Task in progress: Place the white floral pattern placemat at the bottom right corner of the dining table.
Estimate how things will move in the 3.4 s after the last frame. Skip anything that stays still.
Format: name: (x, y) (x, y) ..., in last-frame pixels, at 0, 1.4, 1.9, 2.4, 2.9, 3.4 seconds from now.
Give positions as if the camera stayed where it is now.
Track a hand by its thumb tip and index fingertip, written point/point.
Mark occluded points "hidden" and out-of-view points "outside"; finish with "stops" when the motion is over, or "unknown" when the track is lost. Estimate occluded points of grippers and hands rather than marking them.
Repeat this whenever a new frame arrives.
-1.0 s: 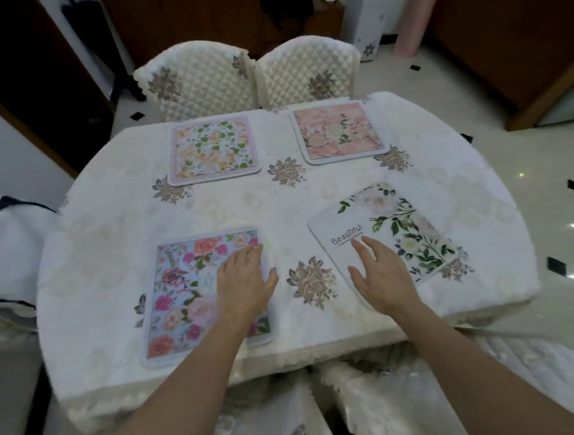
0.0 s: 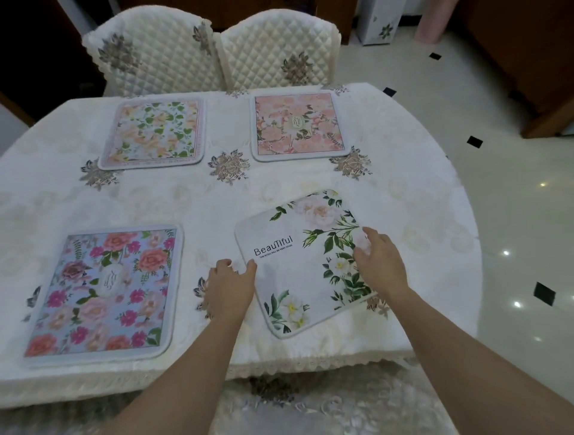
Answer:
white floral placemat with "Beautiful" text: (307, 258) (321, 271) stops
left hand: (252, 261)/(229, 262) (264, 265)/(256, 267) (287, 269)/(278, 242) (295, 272)/(284, 243) (287, 282)/(269, 254) (290, 282)/(277, 251)
right hand: (359, 250)/(365, 229) (377, 258)/(378, 260) (344, 265)/(347, 245) (329, 273)/(342, 243) (352, 275)/(373, 247) (350, 274)/(363, 247)

